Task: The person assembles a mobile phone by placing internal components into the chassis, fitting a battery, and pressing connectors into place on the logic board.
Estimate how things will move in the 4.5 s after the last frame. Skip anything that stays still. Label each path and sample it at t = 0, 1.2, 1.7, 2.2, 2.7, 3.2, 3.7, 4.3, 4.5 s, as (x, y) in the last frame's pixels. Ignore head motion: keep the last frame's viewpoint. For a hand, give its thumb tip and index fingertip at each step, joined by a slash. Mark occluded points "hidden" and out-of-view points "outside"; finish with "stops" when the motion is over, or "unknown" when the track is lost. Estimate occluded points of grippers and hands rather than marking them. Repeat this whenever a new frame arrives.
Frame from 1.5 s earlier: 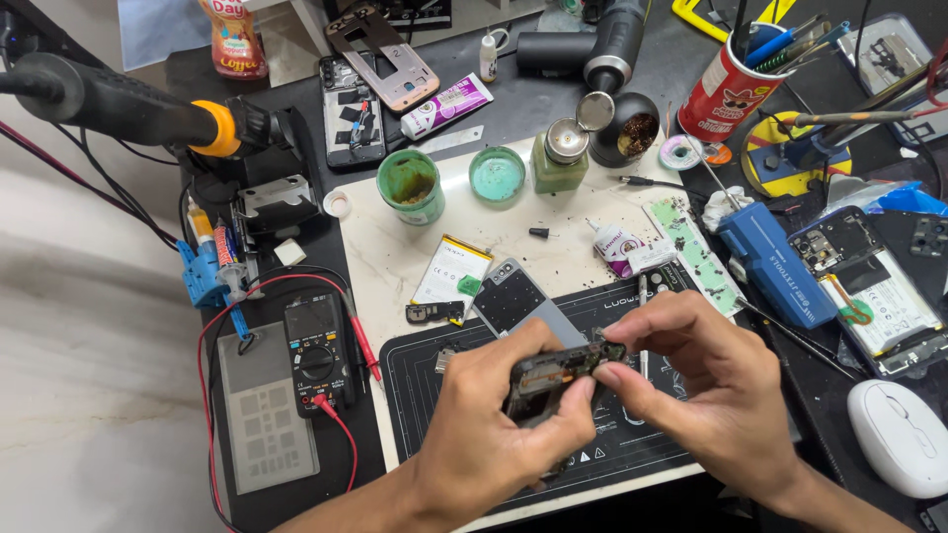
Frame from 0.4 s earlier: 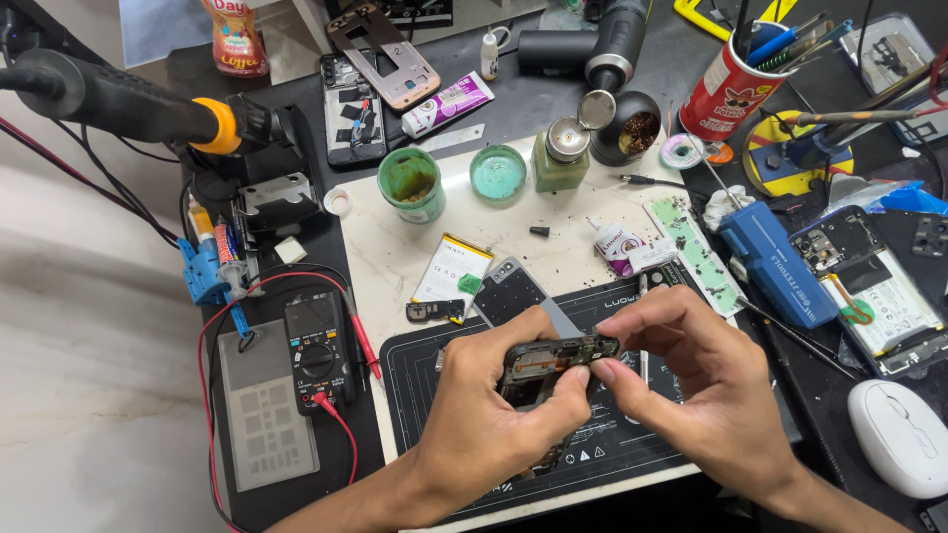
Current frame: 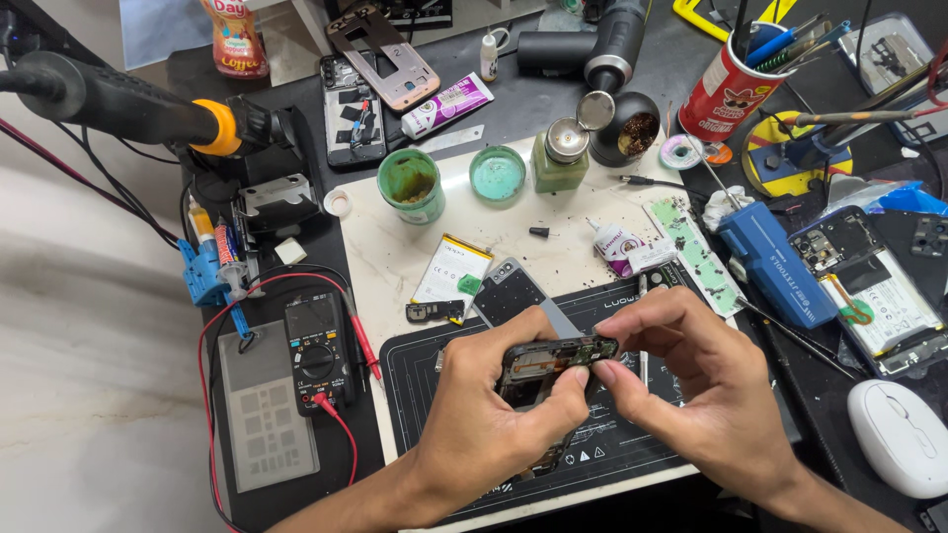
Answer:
opened phone chassis with logic board: (550, 388) (548, 387) (550, 387) (551, 385) (551, 385) (552, 388) (551, 396) (559, 411) (563, 413)
left hand: (579, 380)/(573, 373) (580, 384)/(565, 383) (584, 387)/(565, 383) (581, 375)/(565, 371) (585, 374)/(566, 371) (587, 379)/(566, 373) (584, 377)/(559, 377) (568, 350)/(553, 364) (567, 347)/(558, 360)
right hand: (607, 378)/(609, 331) (603, 388)/(612, 339) (605, 389)/(616, 341) (602, 378)/(611, 334) (603, 379)/(613, 334) (601, 380)/(614, 338) (604, 380)/(614, 338) (599, 355)/(618, 324) (601, 352)/(620, 324)

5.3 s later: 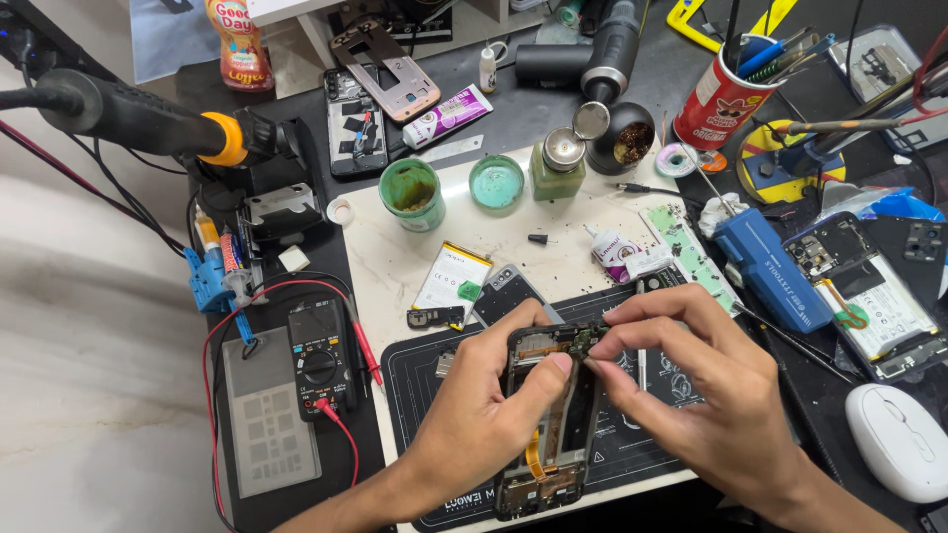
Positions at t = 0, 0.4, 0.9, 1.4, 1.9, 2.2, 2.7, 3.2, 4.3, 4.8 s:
opened phone chassis with logic board: (552, 417) (552, 419) (549, 419) (543, 418) (550, 416) (551, 412) (558, 407) (562, 407) (566, 438) (568, 438)
left hand: (565, 360)/(575, 353) (566, 362)/(559, 375) (564, 354)/(557, 370) (574, 357)/(565, 360) (553, 353)/(561, 359) (562, 358)/(566, 351) (564, 362)/(558, 362) (568, 368)/(564, 359) (578, 384)/(580, 376) (582, 399)/(573, 390)
right hand: (600, 374)/(608, 342) (607, 376)/(612, 342) (607, 381)/(611, 344) (605, 369)/(602, 337) (603, 363)/(615, 324) (597, 360)/(598, 329) (598, 369)/(606, 337) (602, 366)/(608, 337) (621, 406)/(627, 379) (647, 394)/(636, 352)

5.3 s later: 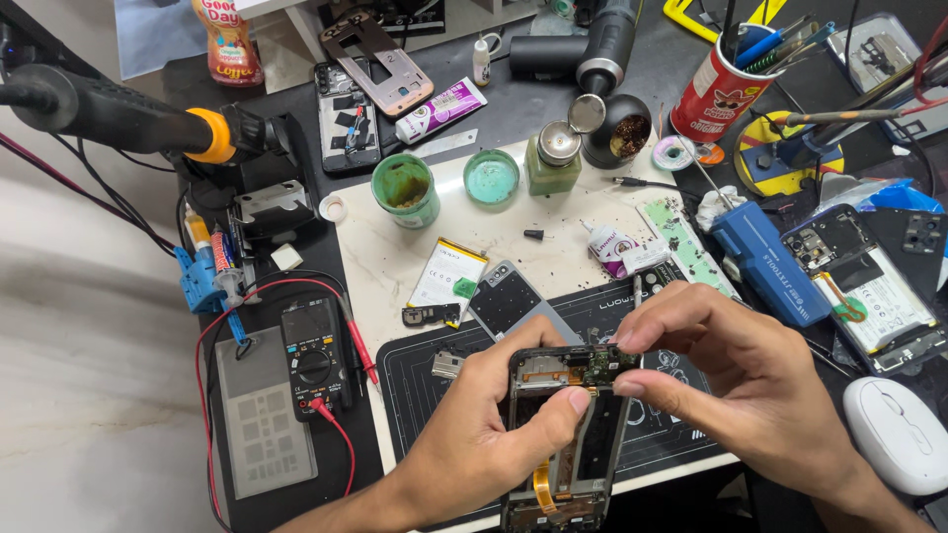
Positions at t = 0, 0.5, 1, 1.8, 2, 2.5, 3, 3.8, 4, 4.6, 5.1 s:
opened phone chassis with logic board: (566, 441) (565, 441) (563, 440) (560, 432) (559, 439) (560, 404) (561, 412) (569, 431) stops
left hand: (585, 399)/(572, 393) (584, 413)/(568, 400) (580, 414)/(564, 401) (582, 415)/(566, 395) (579, 418)/(559, 401) (578, 364)/(556, 362) (580, 369)/(564, 366) (589, 406)/(567, 394) stops
right hand: (633, 392)/(634, 350) (629, 391)/(634, 354) (633, 384)/(636, 347) (628, 393)/(630, 349) (630, 393)/(636, 352) (609, 337)/(610, 308) (612, 346)/(617, 312) (629, 371)/(633, 333) stops

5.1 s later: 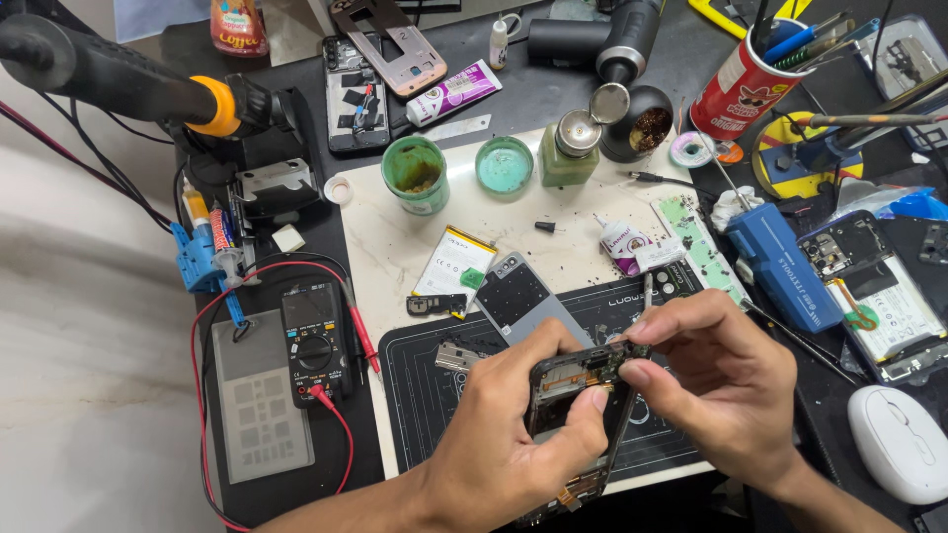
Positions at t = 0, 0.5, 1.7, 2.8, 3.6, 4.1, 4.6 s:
opened phone chassis with logic board: (575, 429) (569, 404) (568, 422) (571, 427) (571, 426) (571, 424) (595, 386)
left hand: (603, 402)/(584, 387) (616, 409)/(581, 386) (607, 414)/(580, 391) (606, 403)/(588, 385) (609, 405)/(584, 389) (614, 398)/(592, 380) (563, 353)/(555, 331)
right hand: (638, 372)/(648, 332) (627, 378)/(645, 342) (629, 395)/(640, 351) (626, 390)/(615, 353) (627, 388)/(614, 351) (631, 377)/(618, 350) (654, 357)/(640, 325)

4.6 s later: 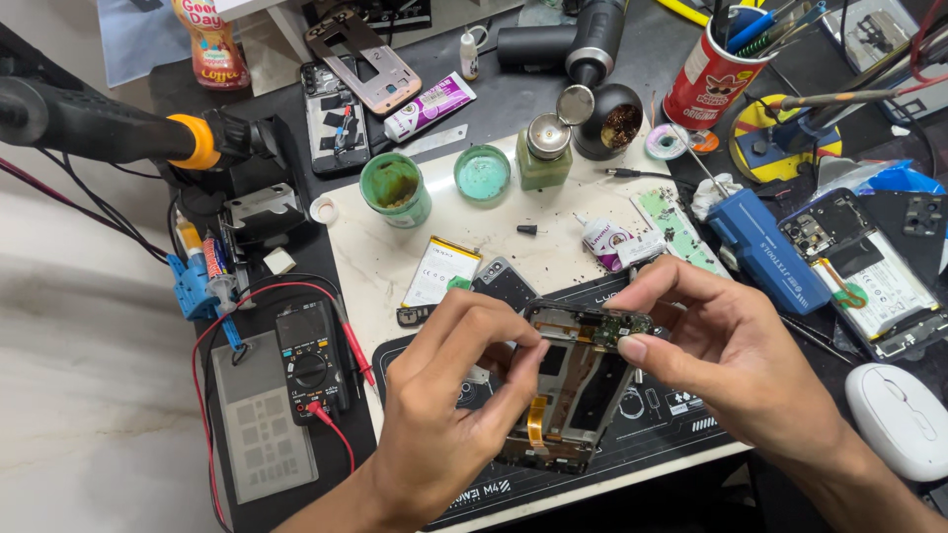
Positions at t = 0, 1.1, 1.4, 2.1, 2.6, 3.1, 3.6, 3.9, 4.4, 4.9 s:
opened phone chassis with logic board: (573, 385) (572, 386) (574, 387) (572, 382) (583, 375) (578, 379) (567, 383) (554, 393) stops
left hand: (538, 355)/(526, 334) (533, 365)/(532, 341) (534, 369)/(529, 345) (534, 363)/(527, 347) (544, 373)/(535, 360) (538, 365)/(528, 348) (544, 349)/(528, 313) (579, 379)/(562, 298) (574, 368)/(561, 343) (572, 368)/(558, 359)
right hand: (632, 352)/(618, 321) (627, 345)/(616, 317) (626, 345)/(615, 317) (624, 353)/(615, 318) (625, 364)/(614, 325) (630, 364)/(615, 325) (627, 324)/(610, 310) (613, 341)/(597, 326) (612, 349)/(596, 330) (601, 364)/(585, 341)

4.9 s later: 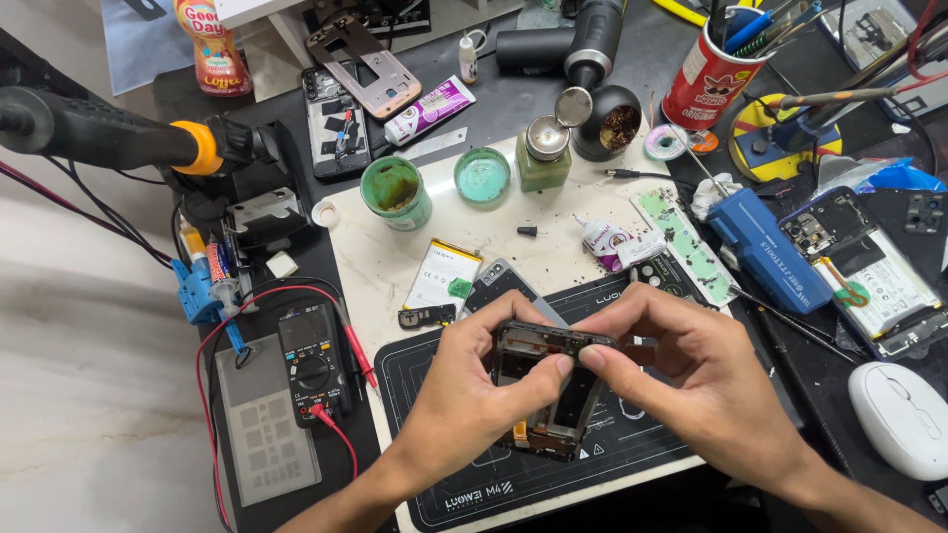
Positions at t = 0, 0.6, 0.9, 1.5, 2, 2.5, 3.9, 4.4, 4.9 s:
opened phone chassis with logic board: (550, 385) (543, 385) (532, 302) (557, 252) (534, 260) (537, 263) (539, 264) (541, 265) (533, 255)
left hand: (566, 367)/(553, 358) (563, 364)/(560, 319) (447, 260)/(480, 246) (552, 347)/(515, 229) (528, 341)/(500, 223) (525, 343)/(500, 227) (537, 374)/(475, 242) (544, 372)/(478, 246) (536, 357)/(470, 232)
right hand: (596, 363)/(581, 340) (602, 338)/(590, 323) (631, 289)/(608, 245) (564, 380)/(560, 295) (596, 357)/(589, 308) (592, 432)/(624, 375) (588, 371)/(598, 334) (593, 369)/(603, 338) (604, 347)/(605, 333)

